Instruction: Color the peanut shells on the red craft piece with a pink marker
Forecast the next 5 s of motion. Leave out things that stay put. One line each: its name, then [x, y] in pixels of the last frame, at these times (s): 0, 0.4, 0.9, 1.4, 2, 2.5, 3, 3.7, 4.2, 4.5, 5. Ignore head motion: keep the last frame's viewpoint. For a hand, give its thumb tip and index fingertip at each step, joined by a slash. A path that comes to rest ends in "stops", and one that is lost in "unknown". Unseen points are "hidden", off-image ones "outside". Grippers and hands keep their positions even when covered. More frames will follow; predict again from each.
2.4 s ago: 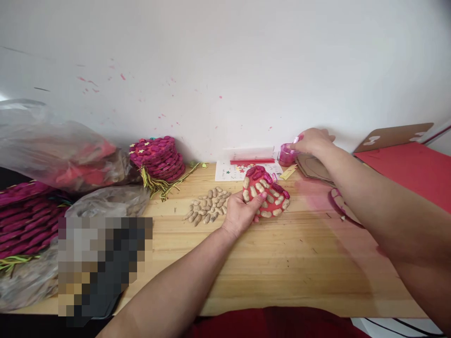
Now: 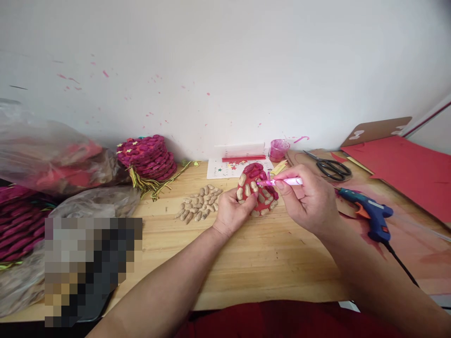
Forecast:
left hand: [262, 193]/[255, 205] [261, 193]/[254, 205] [260, 190]/[251, 203] [259, 187]/[249, 200] [259, 187]/[248, 200] [257, 186]/[248, 198] [258, 187]/[250, 197] [257, 186]/[249, 196] stops

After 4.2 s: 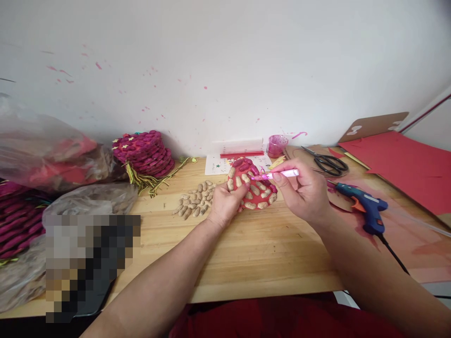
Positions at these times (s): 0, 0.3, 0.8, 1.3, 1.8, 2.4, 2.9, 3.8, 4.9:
right hand: [276, 173]/[276, 173] [276, 174]/[275, 174] [272, 177]/[272, 177] [278, 172]/[278, 171] [280, 170]/[280, 169] [273, 177]/[273, 179] [274, 177]/[274, 178] [281, 171]/[281, 170] [270, 179]/[269, 180]

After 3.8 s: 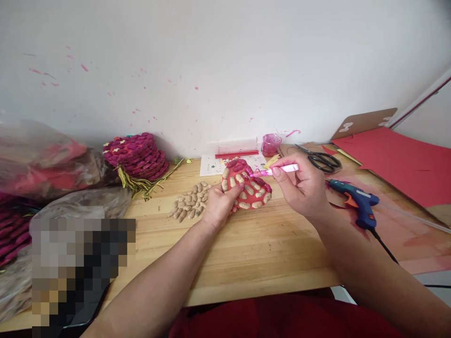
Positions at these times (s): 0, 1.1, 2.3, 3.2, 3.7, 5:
pink and white marker: [273, 171] [266, 178] [273, 171] [273, 170] [276, 170] [263, 179]
left hand: [249, 180]/[239, 192] [250, 181]/[240, 196] [254, 184]/[243, 195] [252, 185]/[245, 181] [245, 180]/[241, 179] [245, 183]/[240, 186]
right hand: [273, 170]/[274, 169] [263, 178]/[262, 179] [273, 169]/[273, 172] [275, 167]/[275, 169] [278, 166]/[279, 168] [262, 178]/[262, 181]

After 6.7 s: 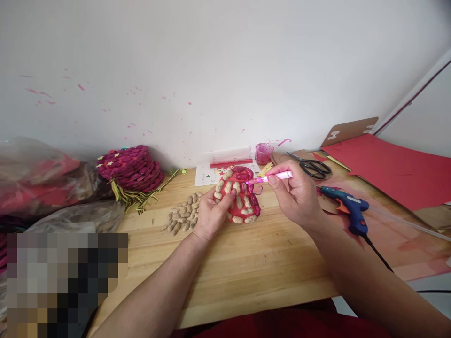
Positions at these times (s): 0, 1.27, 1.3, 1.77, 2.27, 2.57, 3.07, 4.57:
red craft piece with peanut shells: [239, 195] [238, 196] [238, 196] [238, 195] [238, 197] [239, 200] [241, 206] [240, 213]
pink and white marker: [269, 178] [272, 176] [271, 177] [271, 176] [267, 180] [269, 180] [274, 177] [269, 188]
left hand: [238, 189]/[234, 190] [237, 189]/[234, 189] [237, 189]/[234, 189] [237, 190]/[233, 190] [237, 189]/[232, 191] [238, 192]/[232, 195] [240, 196]/[233, 201] [242, 202]/[237, 206]
right hand: [269, 175]/[269, 177] [271, 174]/[271, 175] [271, 174]/[271, 175] [272, 173]/[272, 173] [269, 175]/[268, 176] [270, 175]/[271, 176] [274, 172]/[274, 175] [267, 180]/[270, 186]

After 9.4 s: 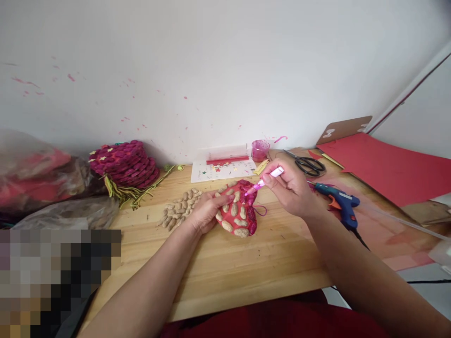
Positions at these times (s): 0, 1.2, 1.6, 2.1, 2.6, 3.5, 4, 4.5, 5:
red craft piece with peanut shells: [236, 208] [232, 196] [231, 196] [230, 195] [231, 196] [231, 196] [232, 195] [233, 196] [238, 202]
pink and white marker: [264, 181] [254, 188] [250, 190] [254, 187] [250, 189] [253, 189] [256, 185] [260, 179] [265, 180]
left hand: [238, 197]/[233, 198] [234, 189]/[228, 189] [231, 188]/[226, 189] [230, 187]/[225, 190] [230, 187]/[226, 190] [230, 187]/[225, 189] [230, 186]/[225, 190] [232, 188]/[228, 190] [236, 190]/[231, 193]
right hand: [262, 176]/[264, 180] [253, 185]/[253, 189] [248, 190]/[250, 193] [250, 187]/[251, 191] [250, 187]/[251, 191] [251, 187]/[251, 190] [256, 182]/[256, 183] [260, 177]/[262, 177] [260, 176]/[265, 175]

